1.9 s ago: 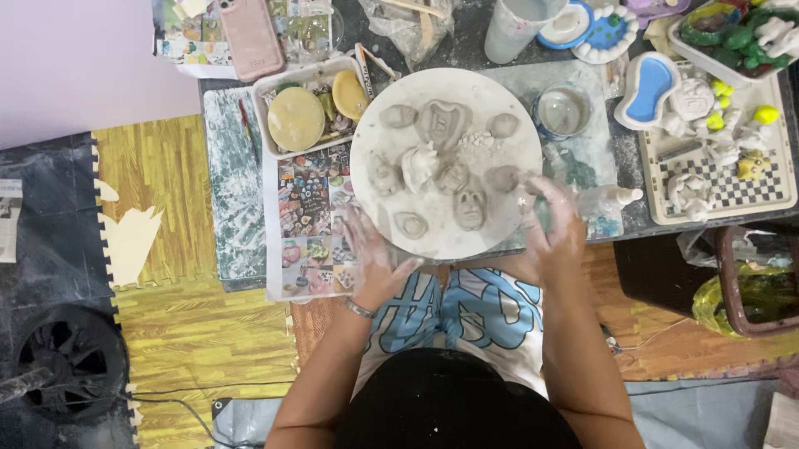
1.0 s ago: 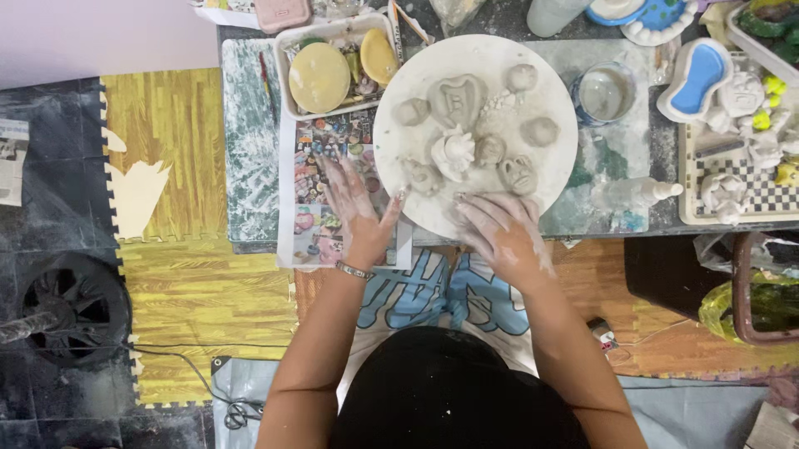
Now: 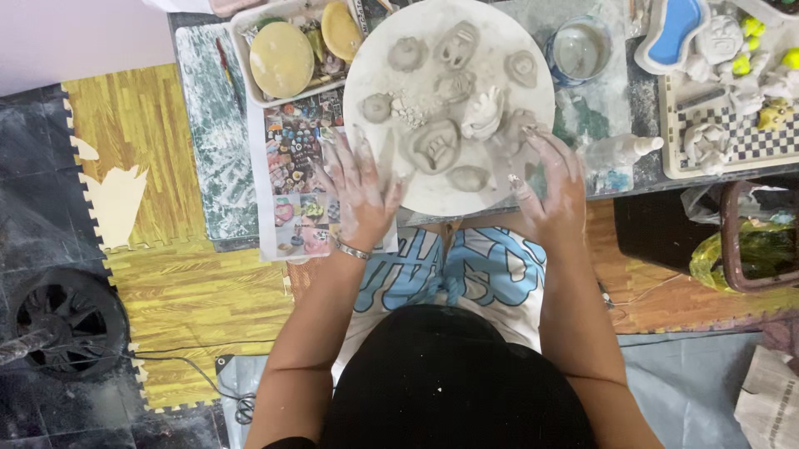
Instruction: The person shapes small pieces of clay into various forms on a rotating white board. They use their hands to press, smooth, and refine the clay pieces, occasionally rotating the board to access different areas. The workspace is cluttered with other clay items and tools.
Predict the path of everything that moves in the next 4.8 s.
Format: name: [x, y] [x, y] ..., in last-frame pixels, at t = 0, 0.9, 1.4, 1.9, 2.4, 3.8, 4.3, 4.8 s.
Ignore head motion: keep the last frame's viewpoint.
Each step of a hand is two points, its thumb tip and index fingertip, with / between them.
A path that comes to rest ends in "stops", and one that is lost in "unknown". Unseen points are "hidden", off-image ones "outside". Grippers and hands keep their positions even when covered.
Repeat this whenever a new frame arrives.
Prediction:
round white turntable board: [449, 107] [459, 125] [456, 117] [455, 113] [452, 112] [456, 107] stops
pale spiky clay figurine: [482, 114] [482, 114] [454, 138] [471, 127] [471, 127] [471, 127] [459, 144] [469, 142]
left hand: [397, 176]/[362, 137] [400, 194]/[371, 155] [421, 227]/[386, 177] [421, 200]/[373, 154] [445, 251]/[423, 211] [384, 190]/[341, 152] [428, 216]/[375, 172] [432, 216]/[383, 172]
right hand: [513, 177]/[532, 137] [451, 157]/[447, 118] [461, 156]/[453, 115] [487, 157]/[512, 92] [505, 161]/[561, 90] [466, 182]/[482, 115] [457, 164]/[463, 119] [472, 158]/[487, 110]

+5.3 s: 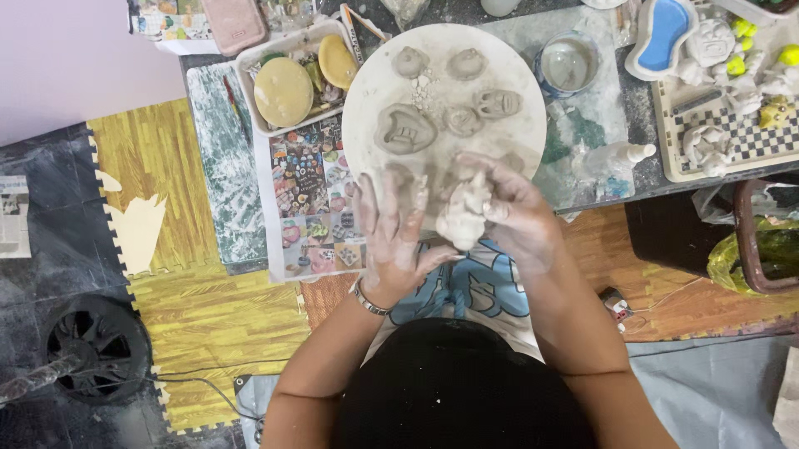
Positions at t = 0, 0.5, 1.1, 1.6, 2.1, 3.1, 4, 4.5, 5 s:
pale spiky clay figurine: [466, 211] [474, 230] [486, 240] [438, 221] [443, 213] [449, 222] [413, 204] [433, 221] [443, 218]
left hand: [458, 252]/[422, 193] [469, 252]/[418, 194] [478, 282]/[423, 202] [392, 209]/[437, 176] [394, 199]/[444, 186] [400, 205]/[452, 193] [377, 191]/[423, 173] [397, 227]/[434, 189] [409, 243]/[426, 178]
right hand: [490, 207]/[462, 159] [504, 239]/[466, 177] [508, 266]/[492, 189] [442, 248]/[437, 186] [439, 254]/[447, 167] [439, 256]/[445, 176] [446, 229]/[452, 221] [436, 239]/[443, 215] [468, 220]/[446, 199]

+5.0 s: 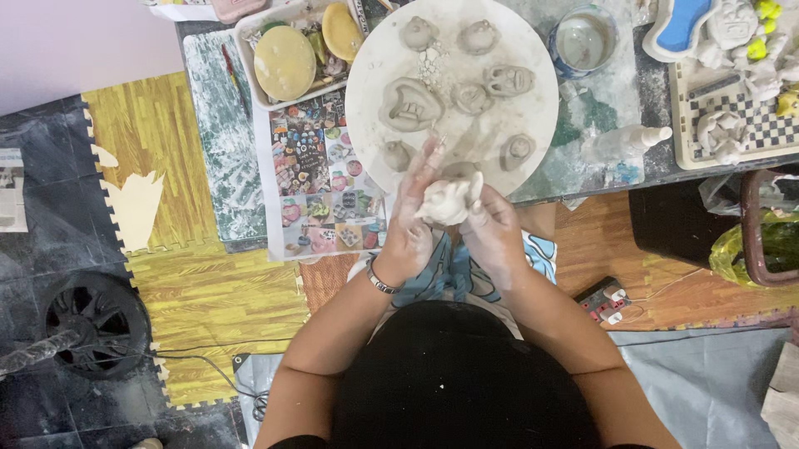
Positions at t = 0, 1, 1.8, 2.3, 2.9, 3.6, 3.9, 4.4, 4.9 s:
pale spiky clay figurine: [449, 200] [447, 208] [444, 224] [453, 214] [482, 194] [622, 133] [638, 121] [609, 119] [522, 117]
left hand: [415, 224]/[433, 157] [418, 193]/[439, 187] [413, 202]/[433, 193] [420, 211]/[433, 185] [418, 201]/[429, 165] [347, 188]/[353, 157] [342, 187]/[335, 160] [365, 187]/[334, 160] [369, 185]/[335, 156]
right hand: [475, 202]/[452, 181] [471, 177]/[431, 193] [453, 251]/[436, 213] [483, 235]/[439, 216] [477, 234]/[473, 177] [580, 141]/[621, 111] [622, 145]/[625, 103] [649, 111]/[592, 100] [505, 129]/[517, 92]

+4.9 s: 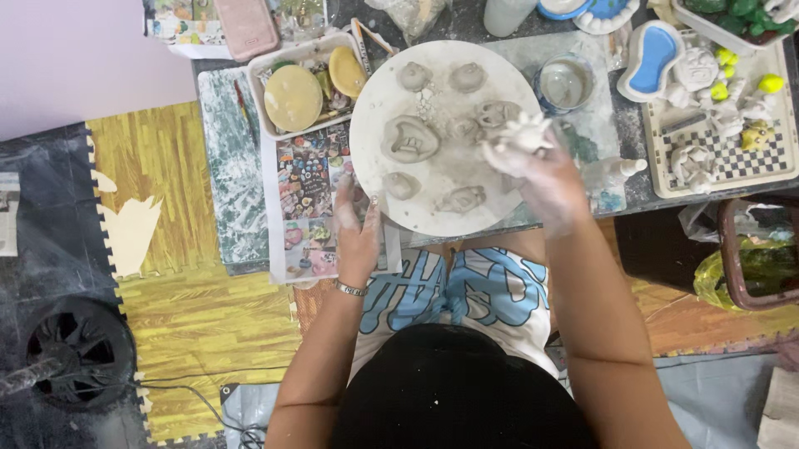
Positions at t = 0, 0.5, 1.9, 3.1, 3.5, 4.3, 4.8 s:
pale spiky clay figurine: [517, 145] [446, 170] [447, 169] [445, 167] [461, 166] stops
left hand: [376, 207]/[345, 180] [381, 208]/[351, 182] [378, 203]/[345, 178] [384, 203]/[353, 180] [377, 197]/[346, 174] [362, 192]/[326, 162] [370, 193]/[320, 156]
right hand: [503, 154]/[512, 123] [434, 193]/[435, 156] [449, 191]/[444, 150] [447, 185]/[440, 138] [503, 156]/[511, 118] [543, 165]/[584, 128] [540, 166]/[576, 133]

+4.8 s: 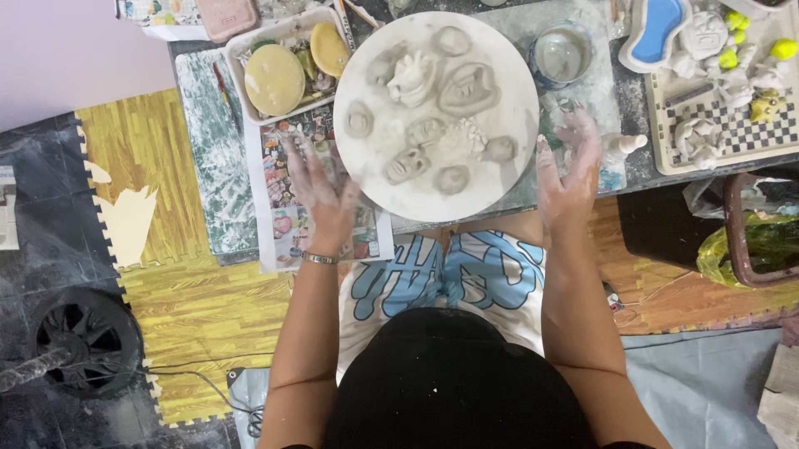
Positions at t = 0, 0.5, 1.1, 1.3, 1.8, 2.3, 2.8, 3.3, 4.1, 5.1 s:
left hand: [362, 177]/[308, 138] [378, 189]/[339, 151] [388, 195]/[331, 154] [366, 178]/[303, 147] [376, 187]/[326, 151] [378, 186]/[328, 151] [377, 186]/[331, 150] [373, 186]/[342, 150] [391, 217]/[367, 190] [392, 217]/[360, 180]
right hand: [542, 147]/[580, 112] [542, 150]/[564, 117] [537, 150]/[552, 123] [537, 149]/[553, 122] [477, 190]/[508, 141] [460, 202]/[481, 160] [460, 205]/[485, 170] [467, 206]/[495, 167] [473, 205]/[488, 180] [482, 180]/[508, 139]

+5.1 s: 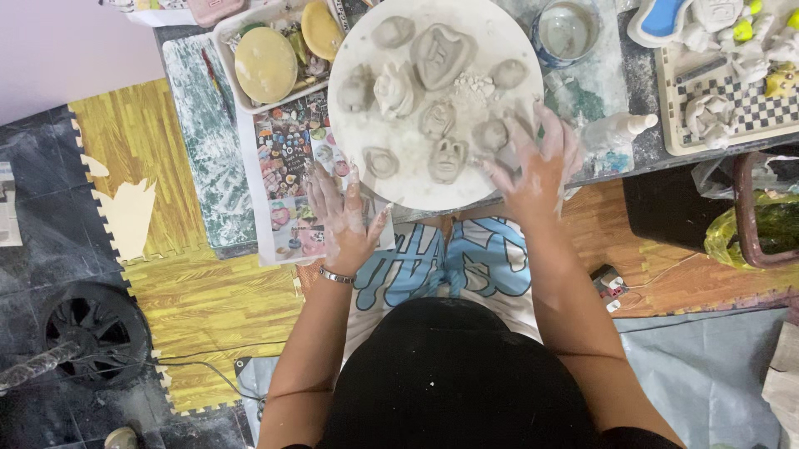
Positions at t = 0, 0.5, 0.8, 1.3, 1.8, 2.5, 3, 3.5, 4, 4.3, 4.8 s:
small round gray clay piece: [492, 135] [502, 115] [511, 121] [519, 128] [509, 138] [469, 210] [469, 216] [513, 141] stops
left hand: [388, 208]/[353, 170] [398, 211]/[364, 168] [398, 212]/[364, 172] [394, 212]/[359, 175] [392, 209]/[359, 173] [473, 233]/[467, 185] [473, 236]/[466, 168] [396, 211]/[382, 169] [398, 207]/[359, 157] [392, 200]/[329, 148] [367, 191]/[319, 155]
right hand: [480, 167]/[506, 122] [494, 136]/[515, 106] [498, 142]/[532, 104] [504, 151]/[527, 116] [502, 159]/[522, 129] [466, 237]/[476, 191] [465, 243]/[471, 197] [500, 167]/[518, 126] [522, 171]/[546, 111] [523, 171]/[548, 113] [505, 168]/[526, 112]

